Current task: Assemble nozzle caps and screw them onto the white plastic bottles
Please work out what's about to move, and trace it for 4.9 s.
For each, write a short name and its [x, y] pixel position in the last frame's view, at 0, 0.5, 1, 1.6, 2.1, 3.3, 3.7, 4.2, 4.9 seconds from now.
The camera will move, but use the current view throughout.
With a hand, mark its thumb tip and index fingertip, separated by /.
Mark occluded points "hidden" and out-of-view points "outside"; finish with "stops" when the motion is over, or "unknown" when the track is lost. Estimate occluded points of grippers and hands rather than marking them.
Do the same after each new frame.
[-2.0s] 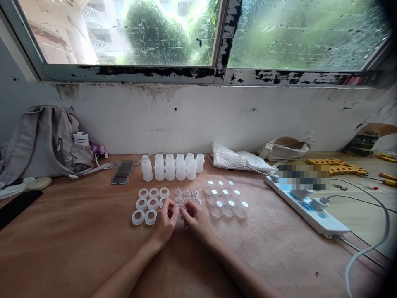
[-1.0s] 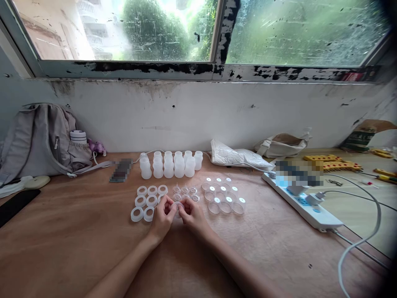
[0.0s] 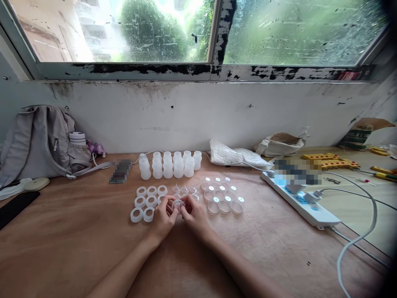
white screw ring: [177, 205] [172, 203] [175, 201] [175, 204] [180, 197] [186, 195] [191, 195] [185, 200] [185, 202]
clear silicone nozzle: [177, 204] [175, 200] [180, 201] [179, 203] [186, 197] [191, 195] [196, 194] [191, 196] [190, 198]
white plastic bottle: [157, 170] [157, 170] [157, 170] [157, 170] [158, 169] [168, 208] [176, 202] [172, 207] [172, 210]
left hand: [178, 206]/[177, 202] [173, 203]/[171, 200] [171, 199]/[175, 194] [175, 198]/[177, 202] [154, 169]/[156, 160] [170, 213]/[161, 188] [180, 206]/[174, 187] [175, 214]/[178, 194] [174, 217]/[178, 195]
right hand: [181, 206]/[179, 205] [180, 206]/[176, 197] [181, 199]/[183, 201] [183, 199]/[185, 205] [188, 195]/[191, 201] [195, 191]/[194, 196] [201, 186]/[199, 193] [193, 191]/[194, 199] [193, 192]/[194, 200]

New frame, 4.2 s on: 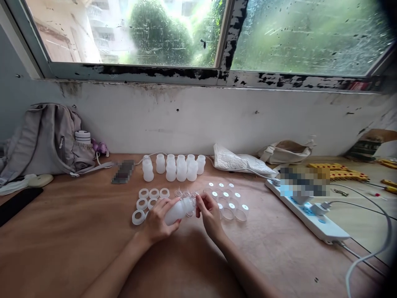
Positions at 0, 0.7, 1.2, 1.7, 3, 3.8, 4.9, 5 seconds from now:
white screw ring: [189, 204] [188, 207] [186, 207] [189, 208] [186, 206] [196, 217] [187, 209] [187, 209]
clear silicone nozzle: [194, 201] [193, 203] [192, 203] [194, 204] [190, 201] [200, 211] [193, 205] [193, 206]
white plastic bottle: [176, 212] [175, 214] [174, 214] [176, 216] [177, 226] [188, 236] [176, 216] [176, 216]
clear dome cap: [218, 211] [218, 211] [218, 211] [218, 211] [218, 211] [218, 211] [212, 194] [210, 200]
left hand: [178, 218]/[181, 198] [176, 221]/[181, 200] [175, 221]/[180, 199] [177, 225]/[182, 203] [183, 217]/[188, 217] [198, 246]/[196, 238] [184, 221]/[180, 203] [184, 222]/[180, 202]
right hand: [197, 196]/[198, 204] [197, 197]/[198, 205] [195, 198]/[195, 203] [193, 197]/[202, 211] [190, 204]/[187, 199] [189, 212]/[189, 210] [219, 194]/[215, 187] [217, 197]/[213, 190]

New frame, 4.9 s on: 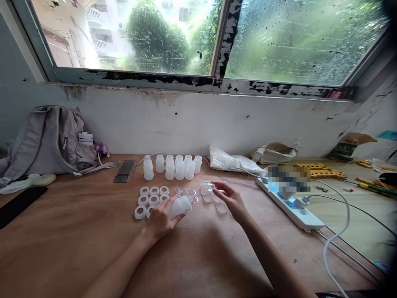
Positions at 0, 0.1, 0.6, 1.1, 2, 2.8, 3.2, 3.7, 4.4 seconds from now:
white screw ring: [185, 203] [185, 203] [186, 204] [193, 218] [198, 223] [175, 172] [160, 163] stops
clear silicone nozzle: [191, 199] [191, 200] [192, 200] [200, 217] [206, 222] [179, 167] [160, 158] stops
white plastic bottle: [176, 209] [176, 209] [176, 212] [181, 222] [187, 227] [168, 184] [159, 172] stops
clear dome cap: [208, 190] [206, 194] [196, 198] [201, 216] [207, 222] [179, 167] [160, 158] stops
left hand: [183, 214]/[179, 198] [183, 214]/[179, 197] [183, 216]/[179, 200] [186, 230]/[185, 210] [194, 235]/[192, 216] [160, 191]/[152, 180] [142, 184]/[141, 179] [156, 196]/[155, 197] [159, 212]/[159, 203]
right hand: [214, 189]/[210, 184] [212, 192]/[208, 186] [198, 199]/[195, 194] [201, 196]/[199, 210] [204, 194]/[197, 204] [177, 169]/[179, 165] [157, 161]/[159, 158] [161, 162]/[164, 155] [185, 209]/[187, 206]

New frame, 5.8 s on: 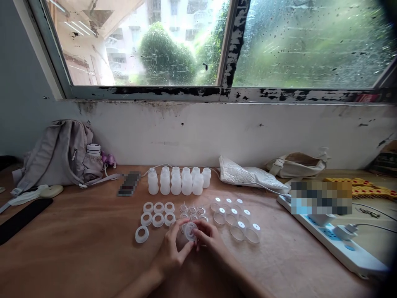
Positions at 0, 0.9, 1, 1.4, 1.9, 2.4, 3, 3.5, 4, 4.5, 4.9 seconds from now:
white screw ring: [189, 232] [187, 238] [187, 237] [186, 240] [187, 230] [187, 228] [188, 230] [188, 233] [189, 233] [186, 237] [184, 235]
left hand: [190, 242]/[191, 223] [188, 233]/[189, 232] [188, 233]/[189, 232] [186, 234]/[187, 237] [187, 236]/[188, 224] [186, 234]/[189, 224] [187, 229]/[191, 223] [187, 235]/[188, 232] [188, 235]/[188, 231] [185, 234]/[184, 231] [190, 240]/[191, 227]
right hand: [192, 229]/[189, 226] [189, 232]/[188, 231] [190, 231]/[188, 232] [188, 234]/[189, 239] [191, 235]/[189, 227] [193, 233]/[191, 227] [192, 228]/[194, 231] [190, 232]/[193, 236] [192, 236]/[194, 237] [193, 231]/[192, 227] [195, 232]/[196, 232]

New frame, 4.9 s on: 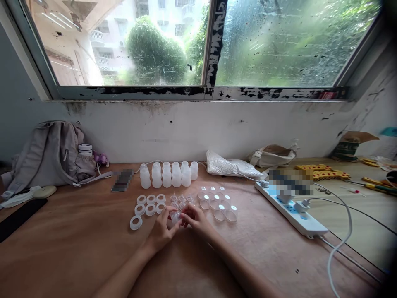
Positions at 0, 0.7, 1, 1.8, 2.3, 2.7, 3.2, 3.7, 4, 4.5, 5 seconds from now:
white screw ring: [174, 219] [184, 205] [186, 206] [186, 207] [187, 202] [183, 208] [182, 210] [182, 212] [183, 213] [184, 212] [187, 213]
clear silicone nozzle: [177, 217] [190, 205] [192, 205] [190, 207] [192, 202] [188, 206] [187, 209] [188, 210] [189, 211] [189, 209] [190, 207]
white plastic bottle: [167, 179] [167, 179] [169, 177] [165, 221] [172, 209] [170, 213] [169, 215] [170, 216] [171, 217] [172, 219] [179, 231]
left hand: [178, 222]/[179, 211] [170, 182]/[168, 172] [170, 179]/[170, 177] [160, 218]/[162, 206] [173, 213]/[171, 197] [172, 219]/[172, 205] [171, 220]/[173, 208] [172, 222]/[174, 209] [174, 223]/[175, 209] [178, 226]/[176, 210] [182, 222]/[190, 228]
right hand: [182, 214]/[183, 215] [191, 202]/[193, 206] [193, 203]/[194, 206] [192, 204]/[194, 207] [195, 201]/[195, 203] [190, 205]/[190, 205] [191, 205]/[192, 212] [189, 206]/[194, 215] [190, 205]/[195, 217] [191, 204]/[192, 212] [191, 209]/[184, 206]

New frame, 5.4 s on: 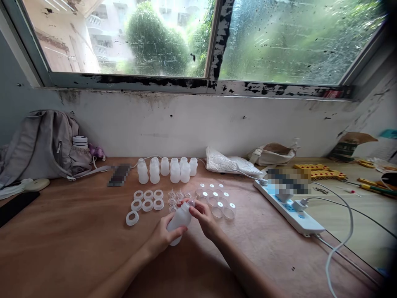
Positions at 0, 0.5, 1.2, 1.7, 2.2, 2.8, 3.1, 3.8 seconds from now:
white screw ring: [185, 210] [178, 198] [179, 201] [182, 204] [184, 209] [187, 215] [189, 219] [186, 221]
clear silicone nozzle: [189, 204] [181, 192] [185, 198] [189, 201] [191, 207] [194, 213] [195, 217] [192, 220]
white plastic bottle: [177, 226] [170, 213] [168, 211] [170, 213] [171, 216] [174, 220] [176, 225] [173, 227]
clear dome cap: [203, 199] [203, 199] [198, 191] [190, 200] [192, 207] [194, 213] [195, 217] [193, 220]
left hand: [187, 227]/[185, 224] [170, 208]/[172, 201] [171, 212]/[171, 199] [174, 216]/[174, 199] [177, 221]/[176, 203] [178, 226]/[178, 207] [181, 229]/[182, 211] [180, 234]/[178, 213]
right hand: [190, 207]/[182, 201] [207, 195]/[201, 188] [205, 191]/[203, 187] [195, 198]/[191, 196] [195, 199]/[195, 205] [196, 203]/[196, 211] [200, 207]/[196, 215] [198, 211]/[192, 218]

